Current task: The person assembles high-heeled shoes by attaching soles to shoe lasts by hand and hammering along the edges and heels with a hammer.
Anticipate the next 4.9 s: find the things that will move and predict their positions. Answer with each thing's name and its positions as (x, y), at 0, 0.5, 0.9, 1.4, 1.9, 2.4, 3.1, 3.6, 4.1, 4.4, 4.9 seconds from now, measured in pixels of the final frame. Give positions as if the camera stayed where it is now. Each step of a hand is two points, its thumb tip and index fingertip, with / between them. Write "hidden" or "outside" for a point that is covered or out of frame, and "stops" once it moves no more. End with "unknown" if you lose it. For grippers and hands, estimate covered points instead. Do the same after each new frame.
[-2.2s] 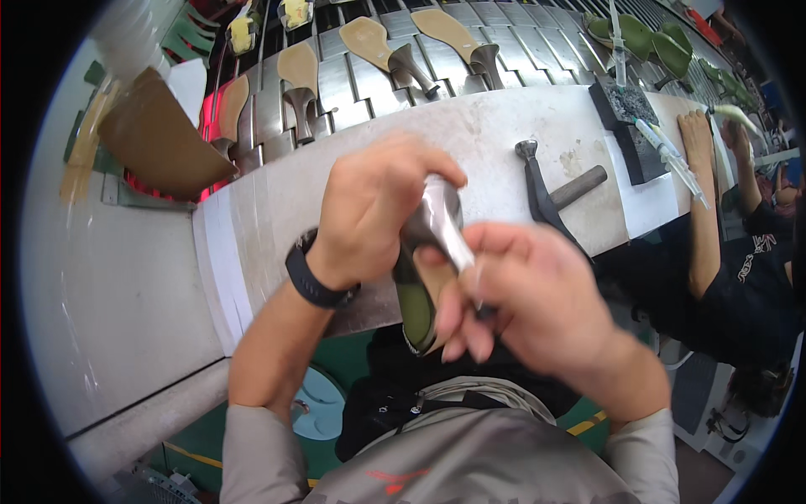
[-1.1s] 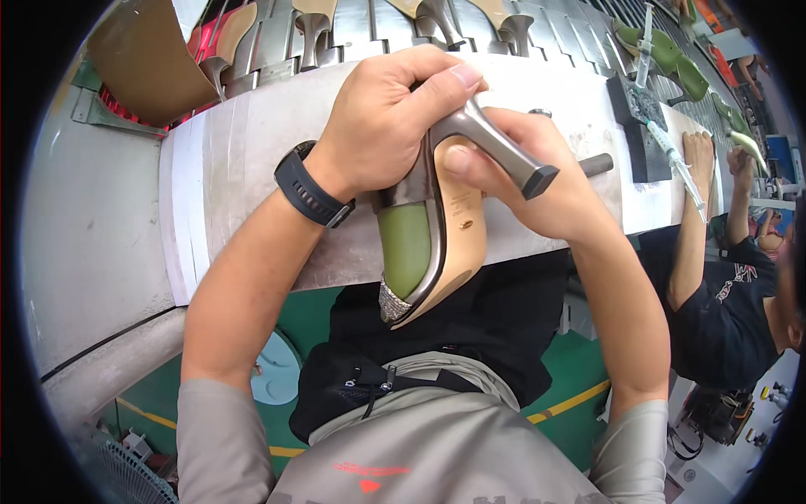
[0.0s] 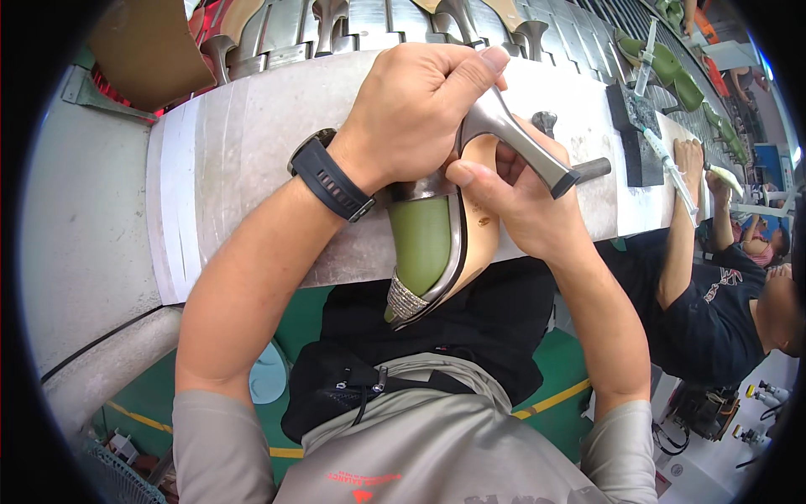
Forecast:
silver high-heeled shoe on green last: (447, 195) (444, 184) (383, 189) (369, 187) (388, 161) (406, 162) (411, 158) (419, 164) (424, 161) (441, 161) (452, 155)
black cobbler's hammer: (569, 173) (569, 173) (569, 173) (569, 173) (569, 173) (569, 173) (569, 173) (569, 173) (569, 173) (580, 197) (596, 178)
left hand: (498, 55)/(491, 89) (494, 61)/(473, 69) (385, 258)/(327, 154) (389, 258)/(354, 156) (382, 239)/(369, 140) (379, 240)/(406, 142) (405, 244)/(411, 151) (412, 263)/(422, 162) (421, 196)/(429, 108) (449, 195)/(457, 87) (447, 204)/(479, 84)
right hand: (448, 168)/(464, 147) (432, 129)/(446, 132) (406, 192)/(420, 115) (381, 216)/(393, 129) (420, 182)/(422, 108) (419, 188)/(418, 111) (444, 189)/(435, 126) (444, 192)/(445, 107) (586, 191)/(561, 148) (563, 195)/(548, 153) (547, 187)/(524, 157)

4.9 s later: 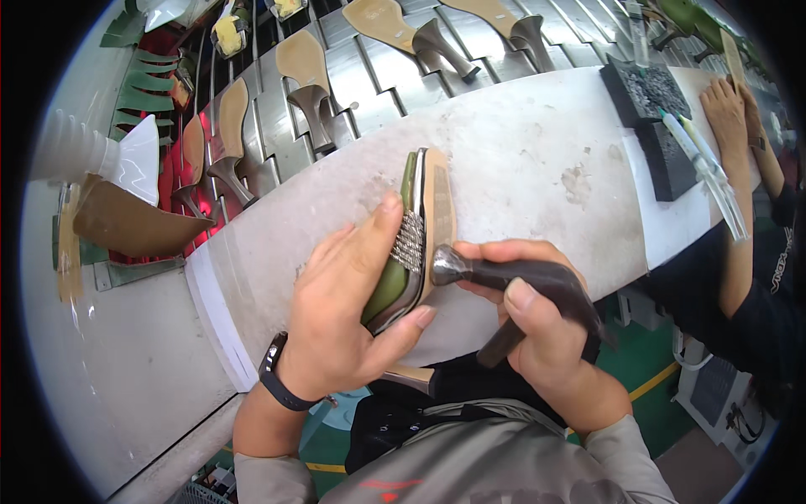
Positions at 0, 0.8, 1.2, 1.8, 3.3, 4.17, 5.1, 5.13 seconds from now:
silver high-heeled shoe on green last: (393, 280) (382, 273) (379, 285) (367, 292) (354, 309) (356, 309) (371, 289) (370, 288)
black cobbler's hammer: (535, 290) (465, 168) (361, 228) (383, 410) (331, 429) (306, 437) (240, 424) (240, 395)
left hand: (413, 313)/(393, 196) (416, 325)/(392, 202) (416, 332)/(385, 200) (405, 322)/(375, 207) (335, 294)/(340, 251) (333, 290)/(339, 254) (407, 301)/(361, 193) (406, 303)/(360, 194)
right hand: (502, 285)/(481, 246) (470, 253)/(459, 209) (480, 266)/(462, 221) (406, 373)/(405, 343) (398, 381)/(379, 367) (388, 392)/(370, 380) (441, 269)/(432, 230) (440, 267)/(430, 228)

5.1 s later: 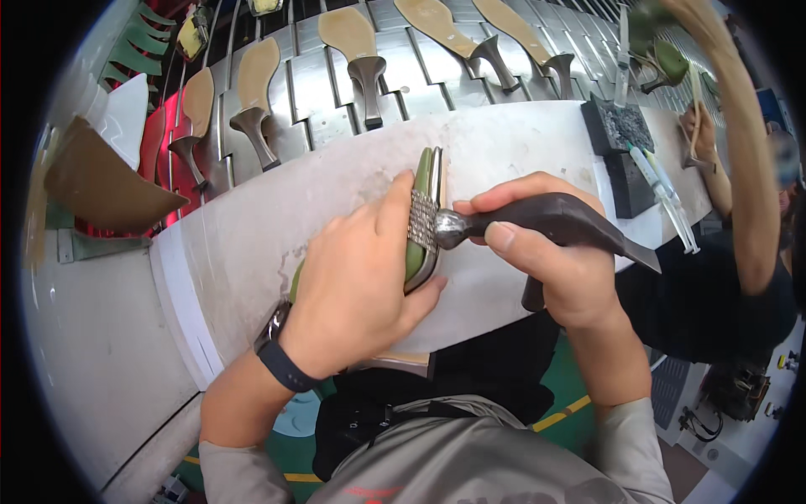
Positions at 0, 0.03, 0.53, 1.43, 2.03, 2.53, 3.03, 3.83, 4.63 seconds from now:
silver high-heeled shoe on green last: (397, 258) (395, 258) (385, 259) (356, 387) (315, 331) (312, 318) (308, 316) (315, 314) (327, 310)
black cobbler's hammer: (550, 224) (547, 220) (527, 118) (648, 485) (503, 418) (505, 401) (470, 390) (480, 473) (475, 388)
left hand: (426, 274)/(404, 166) (424, 276)/(403, 168) (412, 271)/(388, 167) (490, 363)/(530, 326) (418, 378)/(351, 381) (404, 370)/(352, 369) (385, 376)/(356, 370) (407, 371)/(354, 366) (393, 395)/(386, 383)
right hand: (493, 225)/(483, 198) (492, 224)/(481, 196) (466, 122)/(457, 115) (572, 492)/(614, 462) (454, 423)/(450, 400) (455, 412)/(445, 376) (419, 400)/(405, 372) (441, 470)/(428, 442) (427, 411)/(419, 368)

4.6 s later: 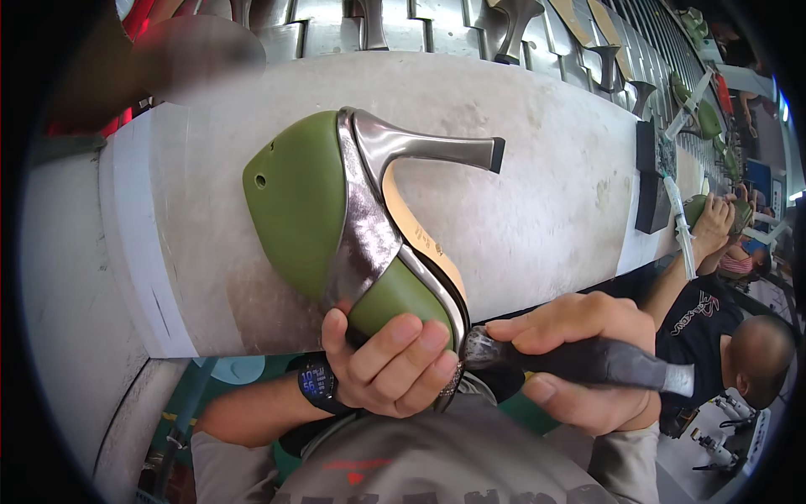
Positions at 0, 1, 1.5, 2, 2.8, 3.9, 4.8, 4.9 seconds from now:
silver high-heeled shoe on green last: (371, 246) (368, 249) (380, 255) (373, 258) (366, 255) (345, 239) outside outside
black cobbler's hammer: (586, 363) (526, 195) (536, 187) (576, 206) (522, 183) (545, 177) (553, 182) (553, 182)
left hand: (439, 358)/(449, 346) (444, 397)/(424, 323) (340, 179)/(349, 109) (331, 176)/(347, 118) (320, 182)/(338, 131) (282, 211)/(234, 146) unknown
right hand: (520, 383)/(526, 338) (579, 196)/(538, 143) (544, 94)/(525, 138) (658, 153)/(596, 151) (611, 113)/(534, 122) (564, 229)/(572, 196) outside outside

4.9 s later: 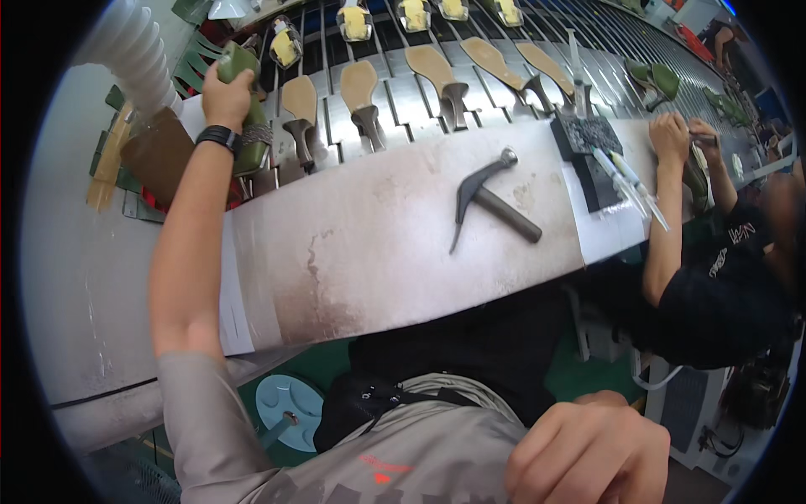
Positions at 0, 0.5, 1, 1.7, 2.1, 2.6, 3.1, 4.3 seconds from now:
silver high-heeled shoe on green last: (246, 113) (266, 116) stops
green last with silver upper: (506, 11) (506, 11) (506, 11) (448, 32) (359, 81) (225, 230) (258, 188) (245, 254)
tan sole with metallic heel: (550, 69) (550, 72) (531, 39) (504, 2) (435, 107) (377, 218) (368, 216) (454, 318)
left hand: (252, 70)/(231, 61) (310, 249)/(286, 203) (332, 301)/(307, 263) (324, 304)/(299, 270) (327, 265)/(293, 229) (260, 248)/(247, 220) (211, 169)/(251, 140) (182, 276)/(236, 146)
right hand: outside (526, 59)/(525, 56) (559, 53)/(567, 56) (498, 8)/outside (391, 88)/(397, 110) (355, 197)/(361, 197) (376, 231)/(368, 256) (427, 342)/(417, 335)

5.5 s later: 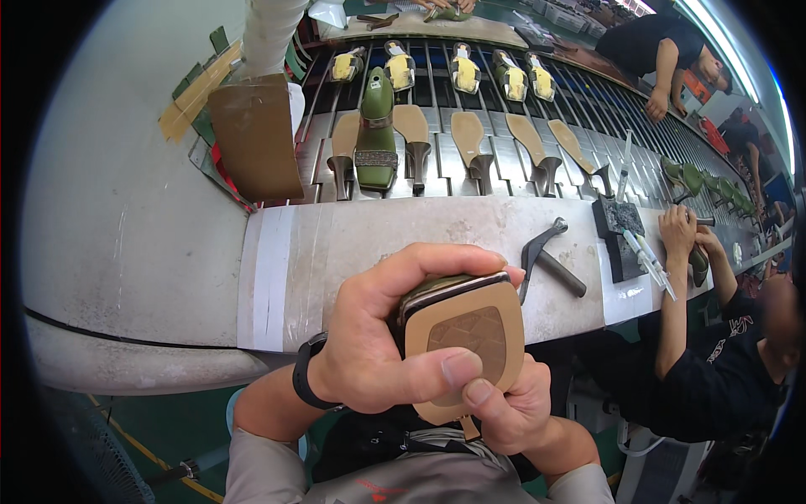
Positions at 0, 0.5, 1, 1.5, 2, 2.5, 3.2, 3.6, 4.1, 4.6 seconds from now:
green last with silver upper: (435, 309) (436, 310) (456, 303) (468, 295) (477, 276) (477, 267) (421, 339) (411, 327) (416, 259) (417, 259)
tan sole with metallic heel: (466, 353) (472, 353) (505, 336) (515, 319) (539, 276) (531, 275) (415, 404) (384, 384) (425, 317) (426, 316)
left hand: (471, 367)/(486, 252) (463, 318)/(492, 267) (500, 344)/(514, 224) (475, 228)/(520, 198) (501, 176)/(527, 151) (505, 264)/(511, 162) (382, 362)/(374, 327) (359, 321)/(345, 298) (378, 319)/(382, 295) (392, 314)/(397, 298)
right hand: (463, 377)/(441, 382) (467, 381)/(447, 390) (513, 357)/(474, 355) (526, 337)/(489, 323) (559, 256)/(511, 267) (551, 268)/(506, 280) (412, 421)/(422, 412) (410, 393)/(428, 392) (440, 319)/(451, 304) (447, 305)/(443, 294)

